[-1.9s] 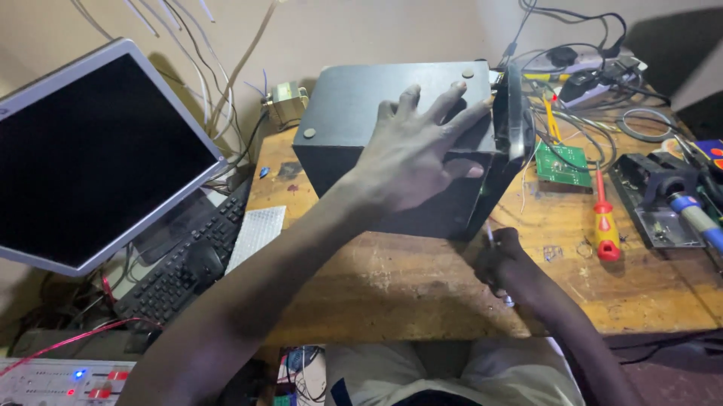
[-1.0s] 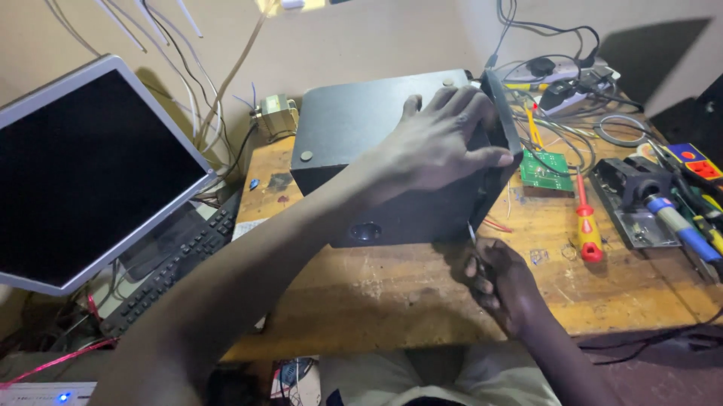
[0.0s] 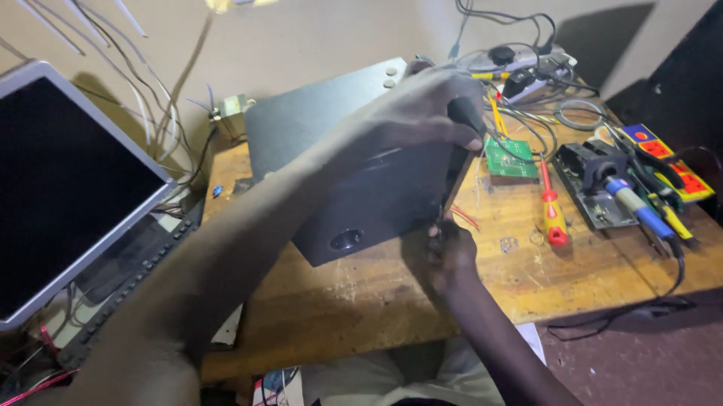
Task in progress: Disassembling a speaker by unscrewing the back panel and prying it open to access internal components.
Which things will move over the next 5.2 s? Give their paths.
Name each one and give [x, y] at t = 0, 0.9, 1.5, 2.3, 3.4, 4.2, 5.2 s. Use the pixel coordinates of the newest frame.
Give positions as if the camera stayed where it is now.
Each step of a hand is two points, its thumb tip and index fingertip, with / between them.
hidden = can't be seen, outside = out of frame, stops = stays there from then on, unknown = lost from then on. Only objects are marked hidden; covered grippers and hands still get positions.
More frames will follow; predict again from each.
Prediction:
black speaker cabinet: [345, 164] [315, 150] stops
black speaker panel with wired boards: [461, 152] [468, 149] [466, 142] [467, 131] [447, 138] [456, 127] [460, 129]
slim gray prying knife: [438, 231] [471, 208] hidden hidden hidden hidden hidden
left hand: [480, 148]/[477, 126] [488, 140]/[486, 115] [482, 136]/[477, 112] [442, 138]/[462, 88] [438, 242]/[449, 221] [434, 179]/[425, 175] [432, 195]/[423, 190]
right hand: [445, 217]/[438, 224] [470, 211]/[470, 203] [470, 205]/[483, 172] [489, 169]/[492, 158] [453, 186]/[456, 191] [461, 182]/[463, 186] [445, 183]/[442, 193]

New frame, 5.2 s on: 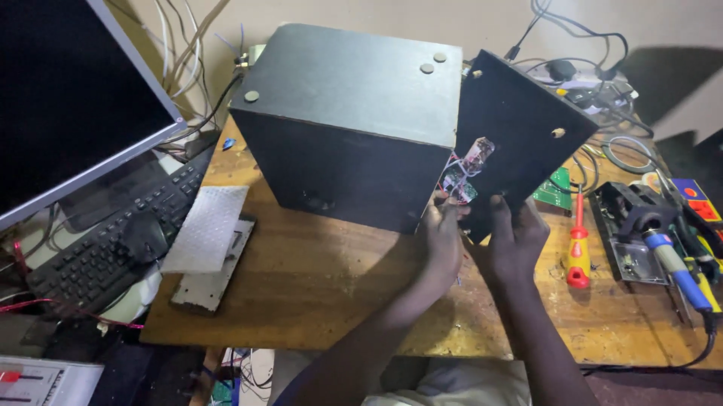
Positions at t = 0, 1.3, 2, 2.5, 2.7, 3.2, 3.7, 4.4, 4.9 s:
black speaker panel with wired boards: [514, 141] [518, 143] [516, 140] [508, 155] [503, 163] [503, 162] [504, 162] [497, 162] [491, 165]
left hand: [458, 204]/[450, 196] [469, 204]/[453, 184] [468, 212]/[470, 184] [467, 239]/[475, 213] [471, 248]/[475, 217] [470, 239]/[469, 201] [465, 238]/[469, 212] stops
right hand: [486, 198]/[479, 207] [498, 193]/[489, 202] [546, 153]/[537, 147] [542, 160]/[533, 155] [535, 165]/[534, 172] [535, 169]/[531, 173] [531, 166]/[529, 171] [559, 157]/[518, 151] [538, 178]/[519, 188]

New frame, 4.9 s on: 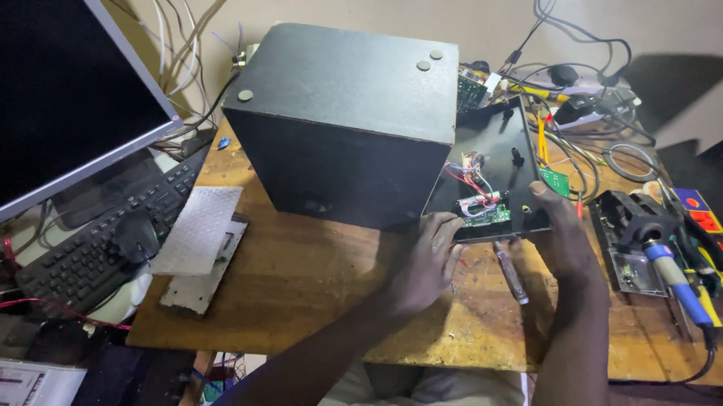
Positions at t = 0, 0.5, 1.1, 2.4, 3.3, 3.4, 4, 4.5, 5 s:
left hand: [461, 244]/[463, 222] [460, 245]/[461, 218] [466, 245]/[467, 220] [452, 219]/[445, 188] [458, 224]/[447, 195] [456, 225]/[448, 197] [458, 226]/[452, 201] [450, 227]/[445, 195] [458, 227]/[456, 205]
right hand: [535, 186]/[517, 196] [529, 191]/[513, 203] [542, 181]/[535, 191] [486, 204]/[485, 172] [484, 226]/[473, 201] [478, 246]/[467, 222] [475, 256]/[462, 221] [458, 256]/[465, 217] [462, 257]/[467, 214]

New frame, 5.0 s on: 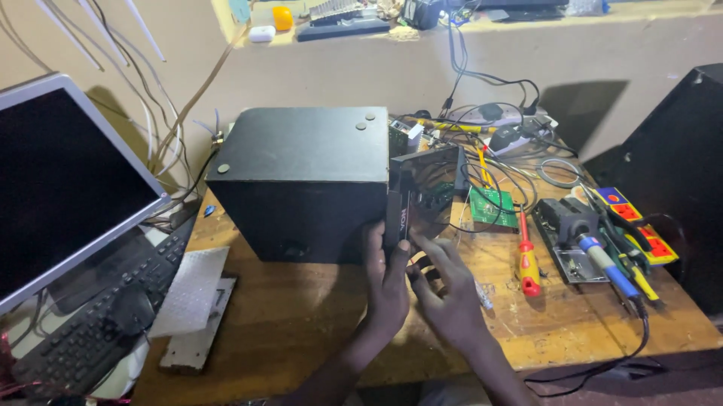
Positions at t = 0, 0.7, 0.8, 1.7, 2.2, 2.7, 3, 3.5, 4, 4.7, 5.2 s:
black speaker panel with wired boards: [421, 195] [420, 195] [422, 196] [438, 219] [440, 229] stops
left hand: [401, 243]/[398, 227] [404, 243]/[402, 229] [407, 244]/[405, 230] [418, 278]/[429, 246] [427, 297]/[433, 270] [428, 270]/[424, 247] [421, 262]/[413, 233] [435, 239]/[417, 237] [432, 246]/[422, 239] [411, 273]/[409, 245] [414, 278]/[422, 247]
right hand: [411, 267]/[410, 232] [412, 267]/[409, 236] [411, 264]/[409, 237] [479, 242]/[452, 223] [481, 244]/[476, 228] [466, 261]/[465, 234] [468, 260]/[468, 234] [467, 265]/[468, 237] [477, 259]/[479, 238] [474, 244]/[469, 233] [473, 238]/[475, 224]

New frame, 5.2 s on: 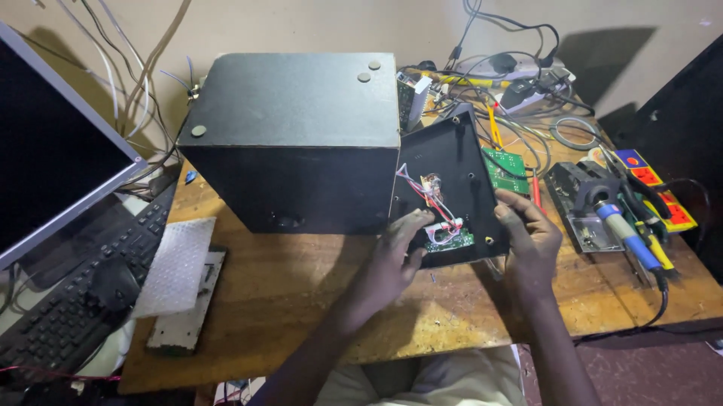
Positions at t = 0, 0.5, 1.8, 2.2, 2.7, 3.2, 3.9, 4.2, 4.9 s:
black speaker panel with wired boards: [446, 194] [440, 196] [440, 169] [437, 187] [444, 187] [441, 184] [424, 159] stops
circuit board assembly on wood-backed panel: [413, 99] [413, 99] [413, 99] [413, 99] [413, 99] [416, 88] [431, 62] [413, 68] [444, 59]
left hand: [422, 252]/[432, 218] [333, 141]/[296, 98] [430, 246]/[439, 232] [424, 261]/[427, 249] [433, 261]/[436, 248] [440, 248]/[442, 244] outside outside outside
right hand: [493, 209]/[494, 192] [475, 212]/[469, 182] [492, 177]/[487, 169] [499, 185]/[487, 169] [510, 183]/[494, 168] [444, 91]/[448, 64] [446, 67]/[461, 55] [428, 74]/[440, 61] [459, 62]/[472, 52]

